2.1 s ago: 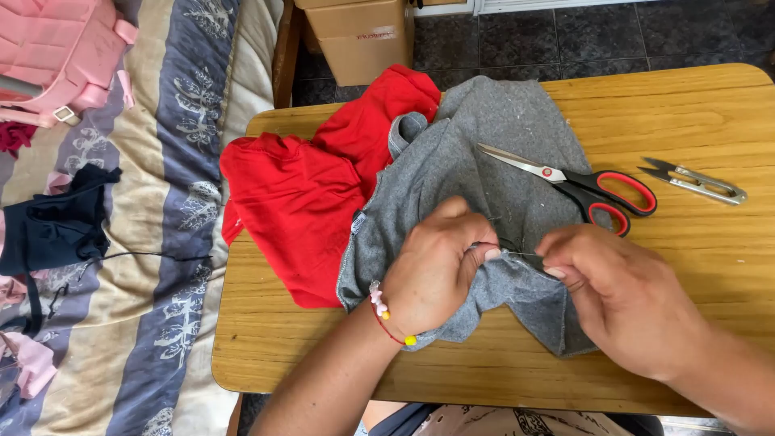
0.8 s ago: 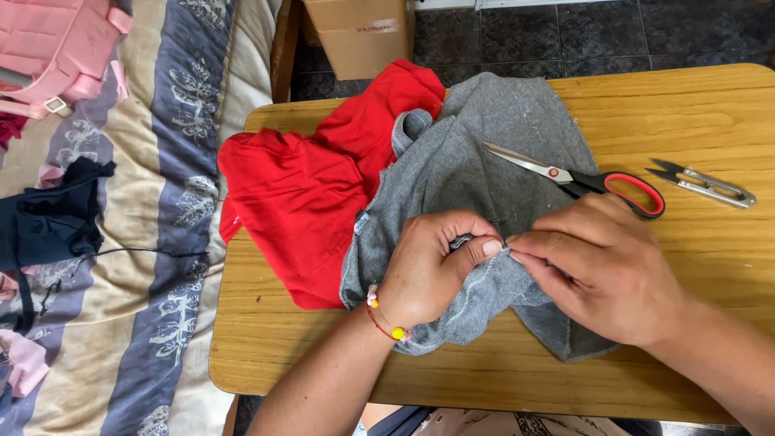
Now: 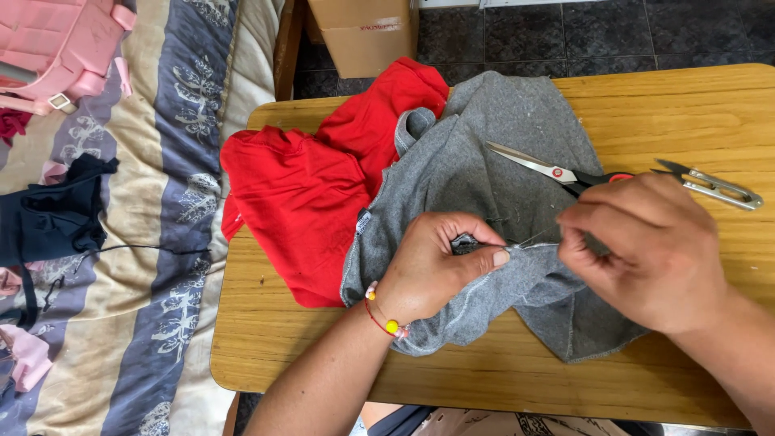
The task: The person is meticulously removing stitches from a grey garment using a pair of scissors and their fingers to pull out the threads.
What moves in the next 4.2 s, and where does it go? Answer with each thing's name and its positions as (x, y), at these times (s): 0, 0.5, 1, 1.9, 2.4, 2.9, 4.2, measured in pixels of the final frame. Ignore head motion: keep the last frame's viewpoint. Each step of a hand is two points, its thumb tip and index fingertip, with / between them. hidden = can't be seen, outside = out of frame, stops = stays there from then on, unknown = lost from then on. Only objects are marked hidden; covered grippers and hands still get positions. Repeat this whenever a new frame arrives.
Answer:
left hand: (507, 254)/(504, 254) (509, 252)/(505, 252) (496, 241)/(491, 245) (475, 218)/(495, 215) (491, 244)/(491, 240) (506, 245)/(508, 241) (510, 259)/(510, 249)
right hand: (559, 219)/(563, 222) (524, 249)/(513, 242) (555, 269)/(546, 272) (536, 249)/(532, 241) (536, 260)/(537, 231) (531, 247)/(528, 243) (521, 249)/(523, 253)

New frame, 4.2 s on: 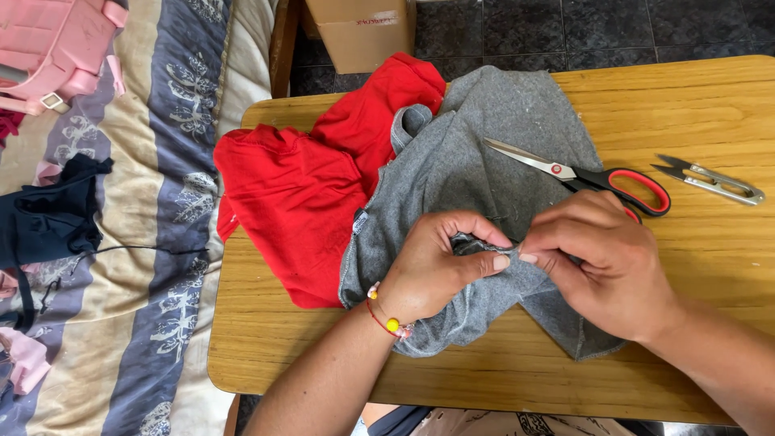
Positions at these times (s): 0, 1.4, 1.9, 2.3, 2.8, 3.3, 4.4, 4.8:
left hand: (511, 260)/(511, 249) (501, 248)/(509, 245) (521, 262)/(518, 250) (505, 252)/(511, 254) (499, 252)/(503, 257) (460, 226)/(462, 223) (437, 214)/(430, 223) (499, 261)/(517, 229)
right hand: (522, 249)/(524, 253) (529, 256)/(532, 245) (523, 251)/(526, 258) (518, 251)/(526, 258) (516, 252)/(524, 260) (532, 293)/(542, 291) (549, 331)/(568, 338) (549, 280)/(546, 274)

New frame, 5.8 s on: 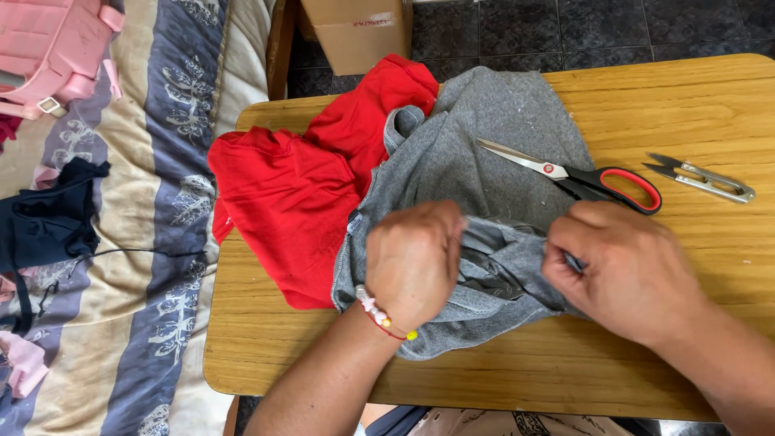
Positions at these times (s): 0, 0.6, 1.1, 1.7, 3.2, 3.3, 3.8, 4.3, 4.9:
grey garment: (467, 200) (478, 181) (471, 190) (473, 211) (473, 186) (473, 188) (470, 198) (474, 211) (481, 210)
left hand: (459, 227)/(452, 237) (509, 240)/(506, 240) (491, 241)/(498, 244) (429, 213)/(434, 199) (498, 238)/(494, 241) (500, 241)/(496, 246) (496, 247)/(493, 257) (447, 232)/(452, 232) (466, 224)/(466, 198)
right hand: (560, 249)/(567, 257) (523, 250)/(534, 236) (526, 245)/(541, 252) (572, 245)/(579, 232) (524, 273)/(538, 245) (517, 266)/(534, 244) (528, 249)/(526, 247) (590, 210)/(583, 206) (565, 219)/(571, 206)

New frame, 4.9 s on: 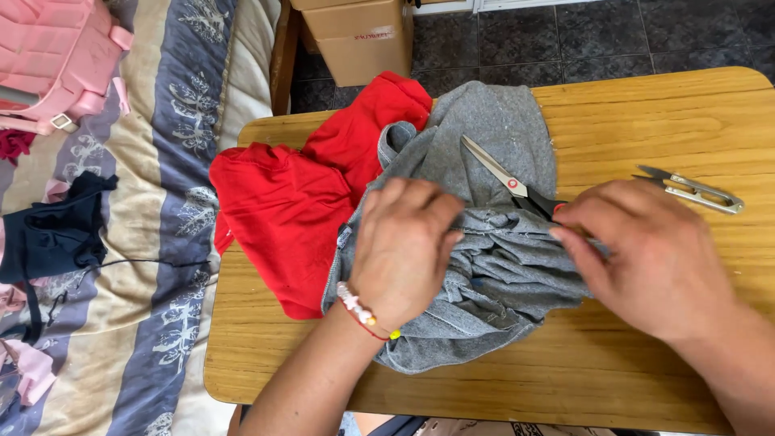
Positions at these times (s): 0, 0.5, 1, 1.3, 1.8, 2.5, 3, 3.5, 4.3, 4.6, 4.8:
grey garment: (470, 224) (469, 195) (458, 223) (462, 234) (469, 234) (462, 254) (386, 204) (364, 240) (414, 245) (413, 234) (411, 231)
scissors with red and black handles: (527, 196) (527, 196) (526, 196) (526, 199) (608, 194) (619, 201) stops
left hand: (459, 236)/(458, 211) (482, 236)/(480, 240) (517, 291)/(533, 300) (402, 178)/(394, 170) (400, 192)/(404, 180) (405, 251)/(408, 247) (232, 279)/(227, 263) (511, 225)/(576, 203) (502, 321)/(497, 324) (501, 306)/(501, 306) (507, 301)/(505, 300)
right hand: (554, 231)/(560, 219) (532, 238)/(514, 237) (538, 212)/(545, 183) (525, 226)/(536, 195) (588, 197)/(608, 171) (500, 106)/(495, 89) (655, 238)/(625, 206) (656, 273)/(651, 283) (628, 286)/(598, 285) (580, 320)/(585, 309) (584, 315)/(586, 304)

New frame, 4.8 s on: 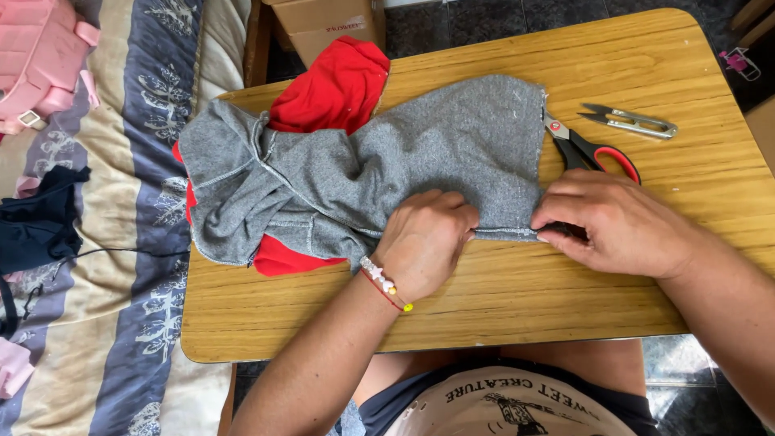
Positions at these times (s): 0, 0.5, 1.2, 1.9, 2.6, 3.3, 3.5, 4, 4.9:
grey garment: (369, 173) (369, 173) (369, 169) (370, 165) (368, 155) stops
left hand: (467, 235)/(464, 234) (466, 235)/(467, 236) (477, 235)/(474, 239) (505, 222)/(500, 226) (483, 171)/(491, 174) (495, 176)/(495, 173) (498, 183)/(501, 182) (476, 179)/(487, 181) (501, 190)/(482, 171)
right hand: (538, 238)/(538, 228) (540, 232)/(544, 231) (545, 230)/(551, 230) (555, 219)/(560, 218) (542, 183)/(530, 169) (518, 188)/(518, 183) (504, 198)/(505, 180) (526, 183)/(522, 183) (532, 172)/(528, 169)

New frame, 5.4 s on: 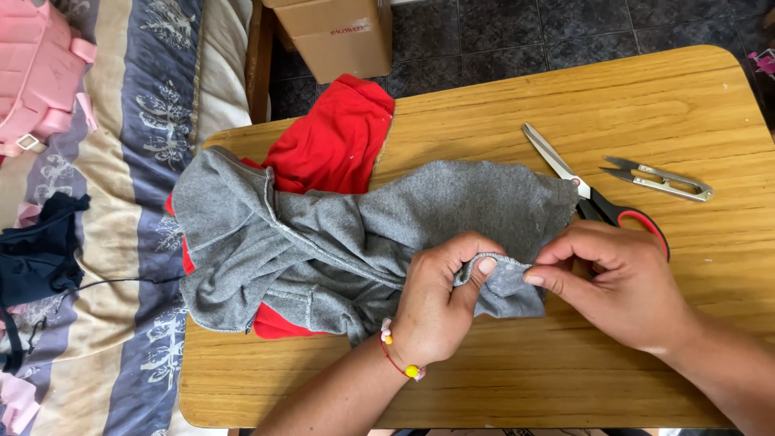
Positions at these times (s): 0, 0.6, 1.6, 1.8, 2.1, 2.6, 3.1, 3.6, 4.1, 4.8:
scissors with red and black handles: (590, 196) (590, 196) (661, 191) (600, 262) (571, 277) (570, 276) (576, 279) (575, 278) (573, 279) (581, 280)
left hand: (494, 259)/(504, 266) (507, 270)/(506, 268) (496, 266)/(498, 265) (498, 267)/(499, 264) (494, 274)/(487, 260) (497, 276)/(493, 267) stops
right hand: (529, 275)/(539, 270) (590, 244)/(594, 227) (702, 251)/(707, 202) (620, 352)/(631, 271) (596, 352)/(610, 271) (591, 335)/(617, 281) (593, 336)/(618, 280) (595, 329)/(618, 278) (590, 338)/(616, 282) (600, 334)/(635, 288)

